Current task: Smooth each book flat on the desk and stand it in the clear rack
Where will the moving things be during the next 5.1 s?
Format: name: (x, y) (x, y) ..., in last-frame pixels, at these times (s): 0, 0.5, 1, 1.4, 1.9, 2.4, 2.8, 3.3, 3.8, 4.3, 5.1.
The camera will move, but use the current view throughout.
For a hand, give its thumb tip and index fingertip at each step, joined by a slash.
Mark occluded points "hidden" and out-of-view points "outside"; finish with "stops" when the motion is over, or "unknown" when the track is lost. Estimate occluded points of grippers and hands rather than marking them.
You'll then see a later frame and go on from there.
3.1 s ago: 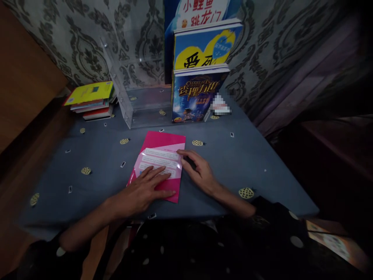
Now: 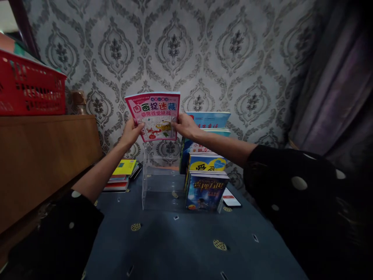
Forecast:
pink picture book: (156, 117) (159, 118) (163, 130) (165, 135) stops
yellow math workbook: (124, 166) (124, 166) (124, 166) (124, 166) (124, 166) (124, 166) (124, 166) (124, 166) (124, 166) (117, 167) (113, 189)
left hand: (145, 123)/(142, 119) (150, 125)/(146, 120) (153, 134)/(151, 129) (155, 136)/(155, 132) (155, 137)/(155, 131) (157, 136)/(155, 132) (157, 137)/(154, 134) (158, 135)/(155, 132) (152, 137)/(149, 132) (133, 175)/(130, 169) (103, 216)/(113, 203)

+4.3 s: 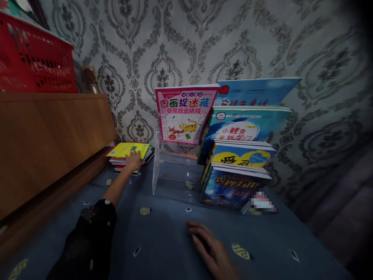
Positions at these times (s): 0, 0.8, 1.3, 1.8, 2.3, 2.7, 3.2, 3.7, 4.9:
yellow math workbook: (128, 150) (123, 173) (108, 227) (110, 236) (160, 270) outside stops
left hand: (145, 160)/(142, 154) (114, 196)/(124, 185) (80, 249)/(93, 229) (106, 212)/(106, 198) (154, 231)/(152, 210) (182, 232)/(178, 212) (178, 229)/(179, 214) (195, 231)/(197, 218) (209, 224)/(216, 222)
right hand: (193, 235)/(186, 232) (192, 237)/(186, 237) (191, 238)/(184, 237) (192, 240)/(185, 239) (200, 237)/(191, 231) (214, 240)/(205, 231) (218, 244)/(207, 234) (219, 245)/(209, 238) (222, 232)/(209, 217)

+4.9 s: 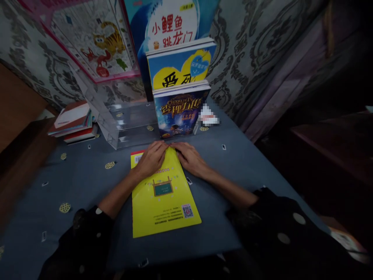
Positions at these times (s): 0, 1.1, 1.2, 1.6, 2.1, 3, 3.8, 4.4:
left hand: (166, 152)/(172, 148) (192, 236)/(203, 220) (193, 240)/(202, 221) (146, 162)/(156, 155) (146, 162)/(153, 155) (149, 166)/(153, 156) (149, 165)/(154, 155) (167, 164)/(171, 152)
right hand: (177, 153)/(167, 147) (174, 156)/(167, 148) (174, 157)/(167, 150) (149, 173)/(142, 168) (136, 253)/(123, 229) (202, 179)/(203, 156) (161, 215)/(154, 190) (159, 215)/(154, 191)

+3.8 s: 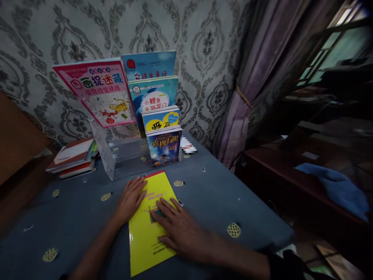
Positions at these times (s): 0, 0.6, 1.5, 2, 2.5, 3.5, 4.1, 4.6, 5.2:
yellow math workbook: (153, 218) (153, 218) (160, 242) (143, 205) (135, 175) (146, 220) stops
left hand: (143, 192)/(147, 182) (159, 189)/(162, 178) (151, 211)/(156, 197) (107, 199)/(133, 193) (135, 191)/(128, 183) (126, 207)/(127, 199) (152, 189)/(156, 180) (156, 185)/(162, 177) (158, 201)/(169, 194)
right hand: (157, 241)/(149, 215) (155, 241)/(149, 216) outside (177, 206)/(164, 198) (162, 187)/(155, 181) (167, 197)/(159, 190) (166, 198)/(160, 197) (167, 197)/(161, 197) (171, 187)/(164, 184)

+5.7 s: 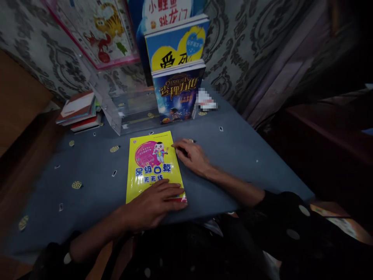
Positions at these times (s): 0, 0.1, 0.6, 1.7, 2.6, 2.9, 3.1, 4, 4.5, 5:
yellow math workbook: (154, 171) (154, 171) (148, 172) (135, 165) (136, 169) (138, 173) (135, 172) (133, 165) stops
left hand: (165, 204)/(186, 203) (155, 185)/(169, 176) (133, 151)/(135, 143) (163, 162)/(161, 161) (153, 162)/(151, 159) (126, 167)/(127, 159) (124, 169)/(123, 162) (143, 183)/(144, 170) (147, 195)/(152, 186) (146, 194)/(152, 188)
right hand: (177, 150)/(170, 149) (176, 154)/(168, 152) (172, 165)/(166, 162) (175, 137)/(168, 136) (169, 150)/(163, 149) (165, 151)/(159, 150) (158, 148)/(152, 148) (152, 148)/(148, 143) (152, 173)/(148, 160) (155, 187)/(146, 166)

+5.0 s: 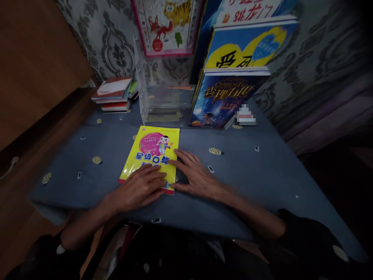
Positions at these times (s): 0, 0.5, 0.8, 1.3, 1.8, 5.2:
yellow math workbook: (152, 157) (153, 159) (152, 159) (153, 160) (153, 134) outside
left hand: (162, 189)/(169, 185) (145, 146)/(143, 134) (140, 135)/(137, 133) (147, 127)/(145, 130) (121, 104)/(126, 106) outside
right hand: (171, 185)/(166, 161) (170, 190)/(166, 162) (170, 196)/(166, 163) (171, 190)/(170, 148) (173, 147)/(171, 141) outside

